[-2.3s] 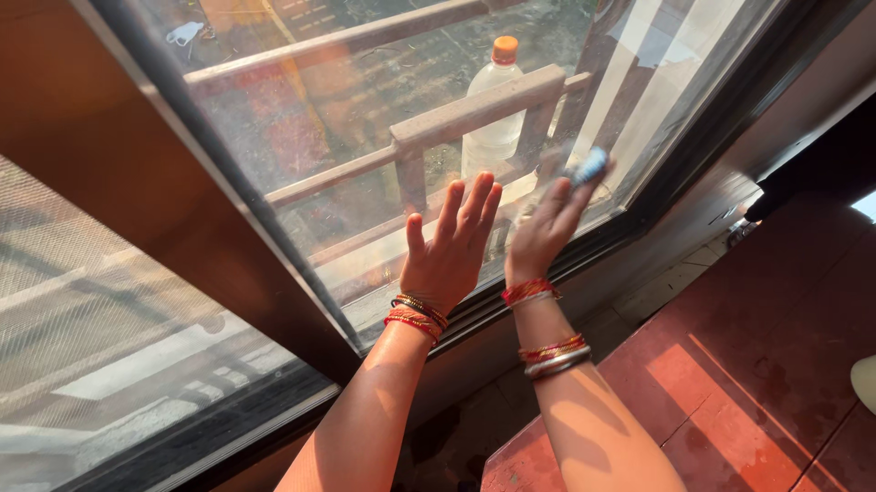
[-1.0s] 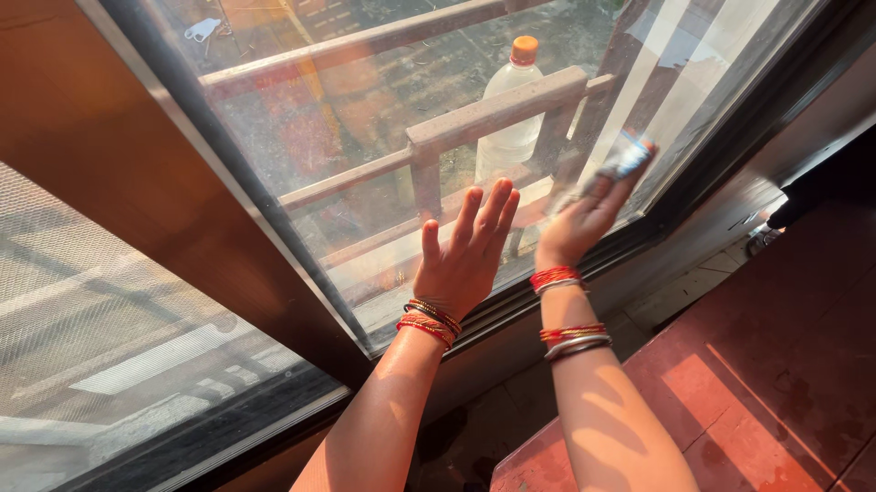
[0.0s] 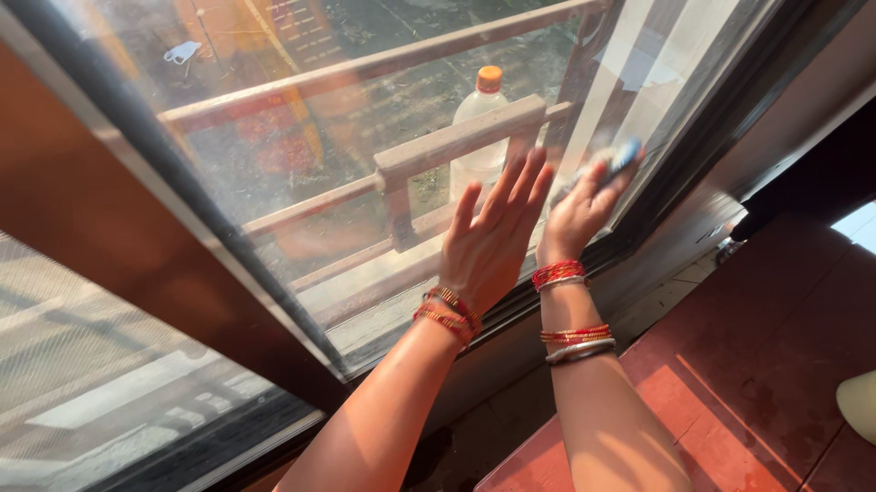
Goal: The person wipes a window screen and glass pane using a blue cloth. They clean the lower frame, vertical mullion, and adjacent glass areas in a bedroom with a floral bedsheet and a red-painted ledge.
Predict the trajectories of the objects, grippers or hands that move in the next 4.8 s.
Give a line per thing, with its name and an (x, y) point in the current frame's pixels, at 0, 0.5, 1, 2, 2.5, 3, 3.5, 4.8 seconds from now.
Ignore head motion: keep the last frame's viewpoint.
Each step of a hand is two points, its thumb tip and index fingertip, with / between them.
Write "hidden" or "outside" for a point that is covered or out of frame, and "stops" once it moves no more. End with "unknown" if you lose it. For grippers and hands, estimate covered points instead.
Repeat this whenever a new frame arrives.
blue and white cloth: (613, 164) (634, 156) (629, 129) (627, 190) (658, 141) (666, 149) (689, 108) (565, 140)
left hand: (510, 218)/(539, 164) (538, 207)/(568, 156) (539, 207)/(563, 164) (543, 204)/(564, 164) (544, 203)/(565, 165) (548, 205)/(567, 167) (548, 202)/(568, 164) (431, 237)/(420, 184)
right hand: (604, 165)/(646, 147) (626, 166)/(658, 145) (613, 144)/(658, 119) (619, 201)/(640, 186) (644, 162)/(671, 139) (656, 160)/(684, 139) (678, 130)/(714, 97) (541, 196)/(580, 138)

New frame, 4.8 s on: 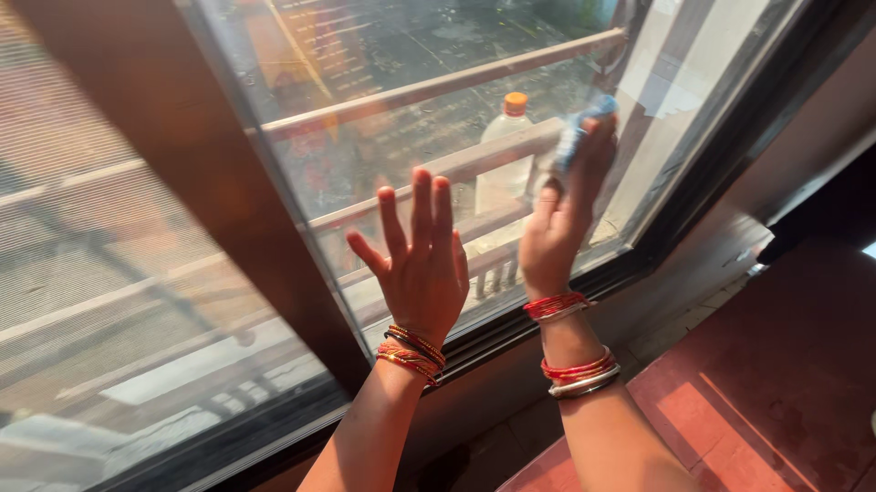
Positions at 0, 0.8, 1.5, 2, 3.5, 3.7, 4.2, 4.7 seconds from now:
blue and white cloth: (575, 137) (430, 208) (432, 259) (524, 166) (520, 121) (433, 142) (467, 159) (533, 246)
left hand: (450, 232)/(441, 180) (433, 284)/(396, 215) (445, 275)/(398, 215) (439, 272)/(395, 217) (387, 207)/(398, 143) (398, 200)/(395, 142) (385, 207)/(395, 145) (396, 197)/(404, 143)
right hand: (555, 191)/(589, 133) (413, 265)/(437, 203) (405, 302)/(408, 264) (494, 189)/(539, 145) (500, 161)/(525, 117) (427, 198)/(421, 143) (458, 202)/(477, 157) (523, 248)/(559, 223)

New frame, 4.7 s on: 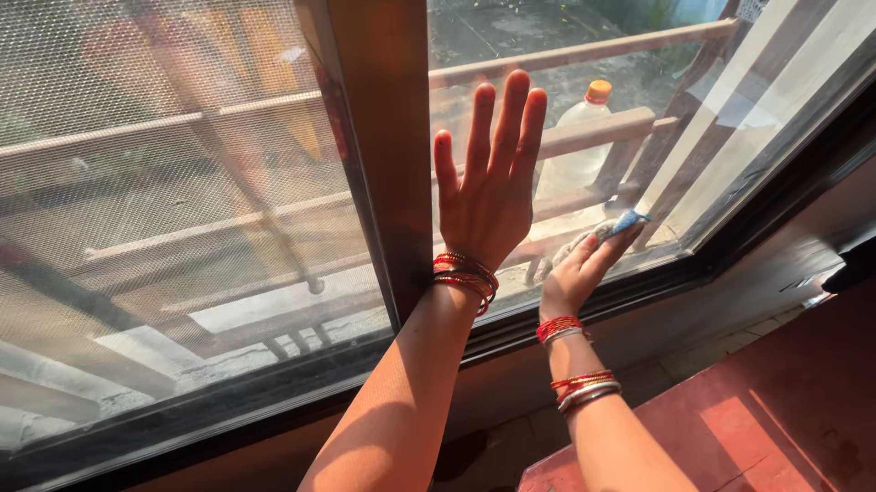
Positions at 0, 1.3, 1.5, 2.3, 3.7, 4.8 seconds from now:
blue and white cloth: (605, 231) (547, 182) (616, 191) (423, 125) (358, 120) (448, 55)
left hand: (501, 150)/(529, 94) (513, 184)/(512, 112) (518, 197)/(517, 125) (397, 200)/(383, 144) (344, 122)/(325, 26) (393, 129)/(321, 25)
right hand: (595, 231)/(638, 211) (518, 217)/(560, 175) (588, 196)/(651, 171) (433, 177)/(433, 102) (367, 173)/(383, 84) (438, 105)/(431, 47)

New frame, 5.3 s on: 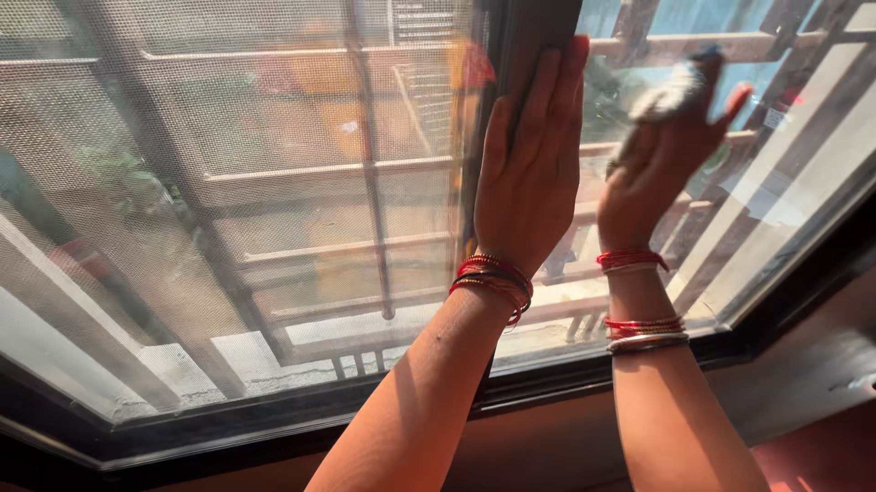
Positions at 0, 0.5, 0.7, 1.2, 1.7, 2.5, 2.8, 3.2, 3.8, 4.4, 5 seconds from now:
blue and white cloth: (671, 96) (636, 57) (709, 56) (681, 53) (597, 64) (598, 74) (583, 118) (566, 168) (573, 197) (580, 225) (628, 235)
left hand: (548, 134)/(564, 65) (535, 143)/(553, 72) (577, 140)/(576, 73) (542, 142)/(567, 74) (562, 137)/(565, 79) (547, 130)/(526, 70) (520, 140)/(535, 61) (571, 146)/(542, 73) (560, 151)/(541, 83) (554, 144)/(549, 87) (554, 148)/(547, 88)
right hand: (623, 116)/(649, 69) (626, 97)/(644, 46) (686, 84)/(718, 35) (688, 78)/(718, 27) (561, 134)/(578, 78) (582, 130)/(595, 82) (495, 272)/(517, 231) (515, 197)/(551, 155) (516, 203)/(550, 165) (542, 247)/(569, 209) (523, 248)/(555, 209)

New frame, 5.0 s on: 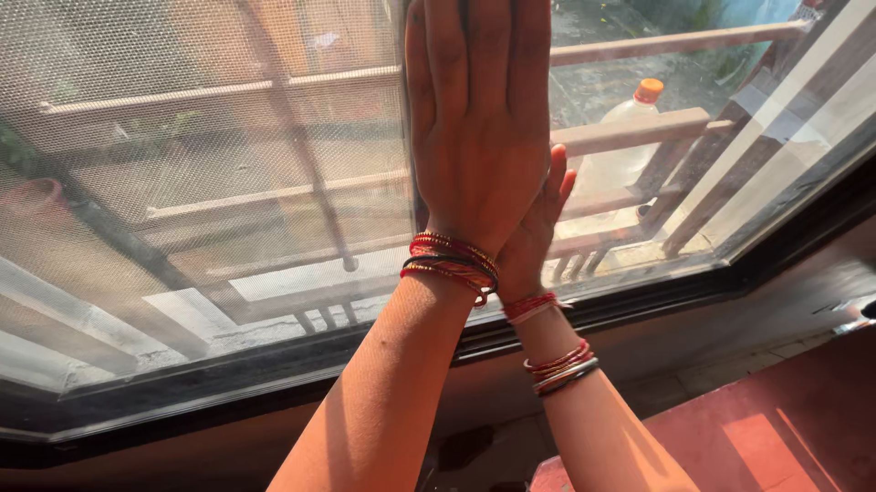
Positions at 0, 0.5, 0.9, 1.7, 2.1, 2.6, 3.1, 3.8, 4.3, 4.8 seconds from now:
blue and white cloth: (621, 191) (666, 201) (570, 168) (529, 217) (622, 215) (628, 212) (633, 210) (659, 228) (688, 226) (648, 192)
left hand: (530, 77)/outside (522, 66)/outside (518, 64)/outside (504, 65)/outside (522, 72)/(526, 6) (598, 203)/(593, 123) (588, 192)/(583, 131) (576, 191)/(583, 135) (575, 197)/(582, 140) (581, 200)/(585, 138)
right hand: (492, 208)/(535, 158) (647, 206)/(703, 193) (534, 212)/(566, 163) (487, 254)/(507, 215) (601, 221)/(658, 206) (500, 226)/(534, 193) (594, 232)/(643, 213) (643, 236)/(681, 228) (681, 234)/(716, 222) (633, 219)/(679, 184)

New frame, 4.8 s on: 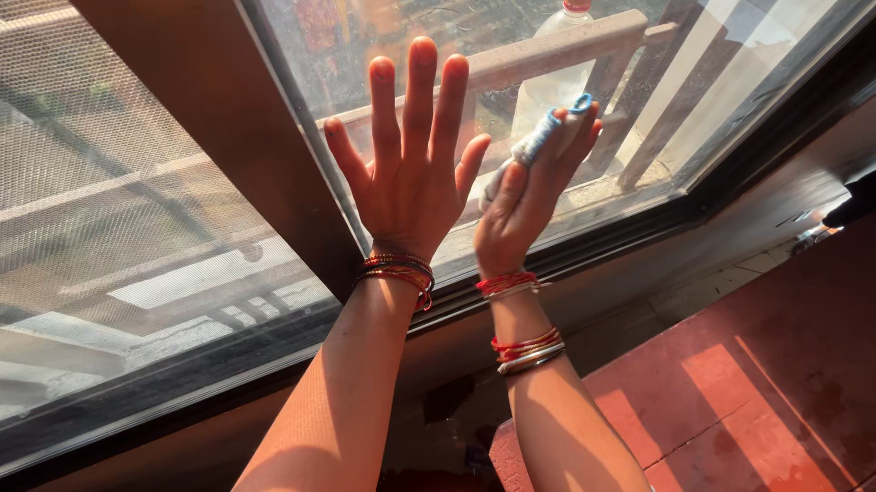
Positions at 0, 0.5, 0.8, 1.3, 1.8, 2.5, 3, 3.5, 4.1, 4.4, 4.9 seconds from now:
blue and white cloth: (539, 137) (612, 163) (608, 72) (496, 105) (491, 161) (496, 141) (500, 147) (552, 186) (529, 198) (522, 193) (562, 213)
left hand: (470, 155)/(449, 80) (472, 153)/(453, 83) (473, 152)/(453, 79) (458, 139)/(447, 76) (455, 139)/(447, 78) (453, 137)/(447, 78) (454, 135)/(447, 78) (452, 145)/(445, 84) (447, 147)/(444, 83) (448, 147)/(444, 75) (455, 147)/(449, 77)
right hand: (526, 171)/(574, 123) (598, 164)/(652, 150) (577, 108)/(647, 70) (481, 154)/(492, 94) (469, 199)/(486, 156) (473, 180)/(506, 125) (470, 188)/(515, 124) (544, 186)/(592, 157) (508, 209)/(561, 180) (500, 204)/(550, 175) (554, 213)/(589, 194)

